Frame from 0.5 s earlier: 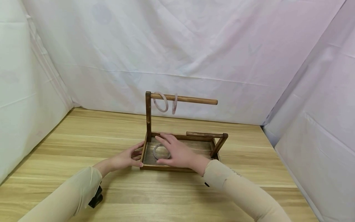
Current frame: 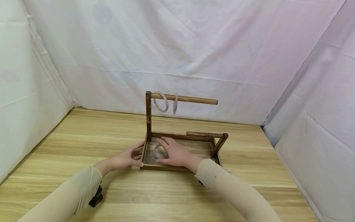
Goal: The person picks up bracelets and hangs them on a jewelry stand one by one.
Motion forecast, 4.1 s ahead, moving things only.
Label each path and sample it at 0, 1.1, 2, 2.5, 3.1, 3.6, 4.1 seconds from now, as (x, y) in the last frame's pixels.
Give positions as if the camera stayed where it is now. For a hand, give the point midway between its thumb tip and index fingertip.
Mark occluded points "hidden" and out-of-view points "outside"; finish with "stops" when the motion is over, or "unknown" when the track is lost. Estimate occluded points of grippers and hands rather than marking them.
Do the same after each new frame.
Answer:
translucent pale bangle bracelet: (162, 152) (162, 151) (160, 152) (161, 149) (161, 144) (163, 140) hidden
right hand: (156, 151) (157, 153) (156, 150) (157, 148) (156, 144) (158, 141) unknown

